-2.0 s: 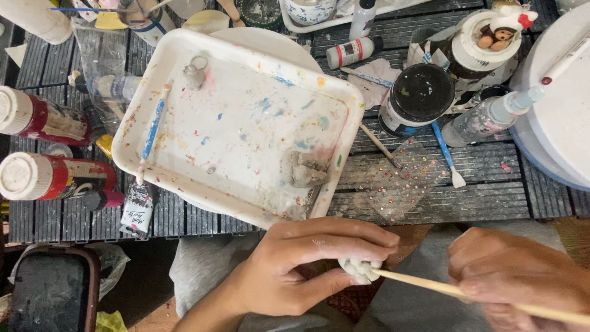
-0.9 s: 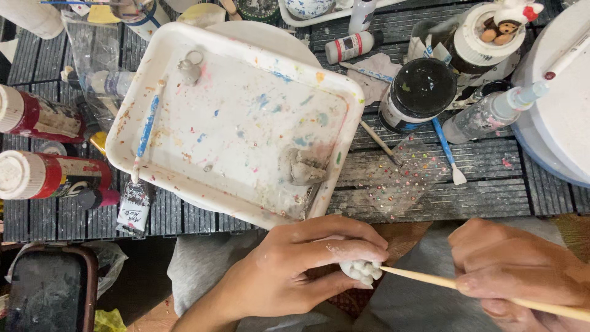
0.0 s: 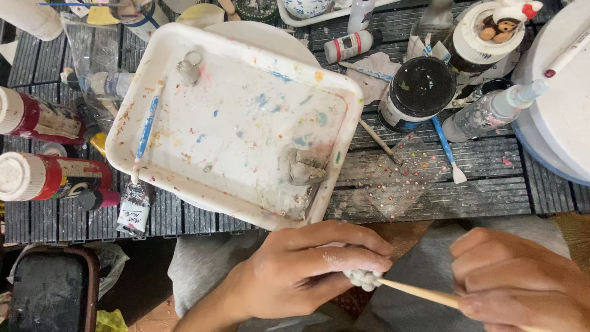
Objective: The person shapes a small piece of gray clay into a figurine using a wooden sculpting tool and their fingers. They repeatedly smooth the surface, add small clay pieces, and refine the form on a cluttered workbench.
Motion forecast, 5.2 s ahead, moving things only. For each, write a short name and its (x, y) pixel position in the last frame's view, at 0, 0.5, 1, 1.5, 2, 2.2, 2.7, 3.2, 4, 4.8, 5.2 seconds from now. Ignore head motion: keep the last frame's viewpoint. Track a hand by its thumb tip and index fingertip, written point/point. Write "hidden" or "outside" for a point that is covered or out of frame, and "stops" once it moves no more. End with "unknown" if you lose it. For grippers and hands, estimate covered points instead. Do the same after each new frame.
small gray clay figurine: (365, 278) (370, 272) (368, 271) (371, 279) (368, 276) (362, 266) (361, 264) (363, 254) (363, 256) (355, 243) (353, 261)
wooden sculpting knife: (433, 296) (425, 294) (414, 302) (422, 303) (416, 302) (432, 304) (401, 302) (379, 303) (404, 300) (480, 263) (478, 255)
left hand: (360, 279)/(379, 263) (362, 264)/(379, 249) (360, 263)/(372, 245) (369, 267)/(379, 252) (362, 274)/(376, 250) (359, 262)/(356, 241) (365, 255)/(355, 244) (352, 249)/(349, 234) (364, 248)/(361, 233) (359, 263)/(362, 227) (363, 273)/(369, 248)
right hand: (479, 330)/(469, 308) (458, 323)/(447, 308) (459, 301)/(458, 291) (461, 321)/(468, 306) (463, 319)/(467, 307) outside/(469, 325) outside/(436, 310) outside/(423, 311) (443, 317)/(444, 308) (500, 282)/(484, 270) (492, 265)/(472, 250)

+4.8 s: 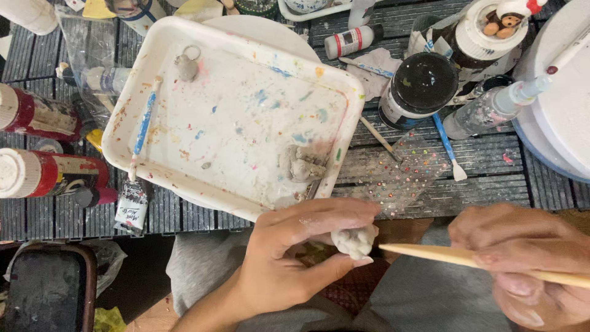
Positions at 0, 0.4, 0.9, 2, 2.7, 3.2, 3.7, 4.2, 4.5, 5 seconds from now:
small gray clay figurine: (355, 241) (354, 258) (360, 263) (368, 277) (367, 289) (370, 292) (369, 281) (372, 281) (372, 282) (372, 268)
wooden sculpting knife: (479, 260) (478, 252) (478, 249) (477, 267) (470, 290) (472, 301) (478, 299) (481, 265) (481, 266) (479, 276)
left hand: (359, 260)/(362, 224) (363, 270)/(369, 246) (357, 265)/(372, 249) (358, 256)/(378, 252) (361, 272)/(379, 274) (365, 274)/(383, 276) (361, 267)/(380, 258) (364, 271)/(382, 260) (363, 270)/(381, 259) (358, 269)/(373, 249)
right hand: (499, 279)/(484, 267) (492, 263)/(472, 247) (503, 256)/(476, 241) (501, 279)/(480, 267) (470, 316)/(475, 291) (490, 327)/(491, 301) (486, 330)/(483, 308) (481, 269)/(471, 249) (485, 273)/(474, 253) (476, 283)/(462, 255)

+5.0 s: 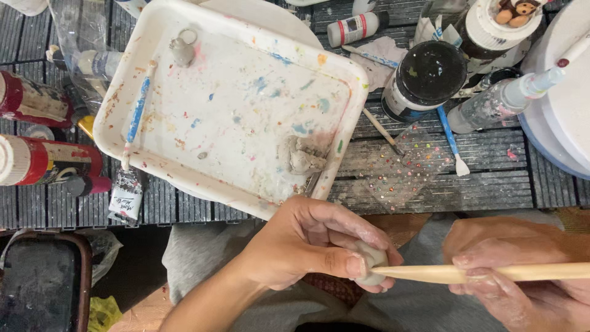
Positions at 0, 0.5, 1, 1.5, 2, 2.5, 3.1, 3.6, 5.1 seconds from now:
small gray clay figurine: (372, 263) (371, 276) (372, 286) (371, 279) (360, 258) (350, 252) (352, 256) (356, 262) (343, 236)
wooden sculpting knife: (481, 274) (489, 239) (484, 233) (490, 276) (421, 310) (392, 305) (391, 307) (475, 310) (403, 294)
left hand: (357, 264)/(373, 244) (362, 268)/(383, 255) (358, 300)/(384, 262) (355, 273)/(371, 242) (344, 290)/(356, 208) (339, 284)/(339, 205) (341, 294)/(338, 213) (345, 305)/(343, 217) (335, 267)/(331, 183)
right hand: (477, 280)/(465, 252) (471, 247)/(466, 232) (457, 247)/(452, 234) (499, 274)/(489, 257) (463, 331)/(455, 305) (441, 325)/(429, 306) outside/(434, 318) (467, 329)/(460, 320) (432, 314)/(422, 297)

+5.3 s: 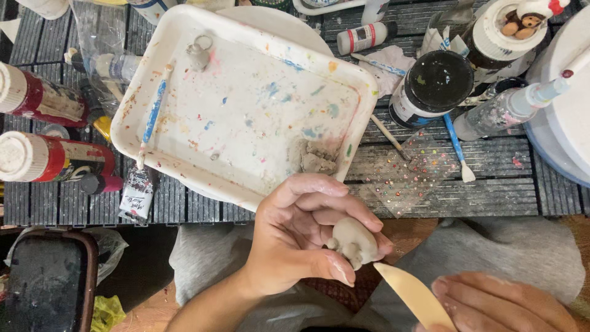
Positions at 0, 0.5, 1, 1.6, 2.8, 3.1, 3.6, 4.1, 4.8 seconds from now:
small gray clay figurine: (353, 242) (351, 233) (366, 248) (371, 267) (378, 264) (373, 259) (373, 260) (378, 256) (375, 254)
wooden sculpting knife: (422, 302) (402, 296) (487, 287) (493, 256) (493, 278) (495, 274) (497, 270) (514, 266) (499, 266)
left hand: (345, 272)/(343, 191) (339, 261)/(338, 183) (344, 258)/(350, 213) (367, 297)/(383, 218) (390, 280)/(381, 250) (387, 276)/(370, 244) (388, 278)/(370, 245) (386, 275)/(377, 241) (386, 270)/(386, 239)
right hand: (440, 318)/(432, 294) (418, 311)/(404, 300) (479, 306)/(461, 292) (496, 259)/(475, 243) (487, 294)/(478, 267) (491, 285)/(479, 262) (484, 280)/(473, 256) (521, 277)/(502, 263) (493, 282)/(478, 255)

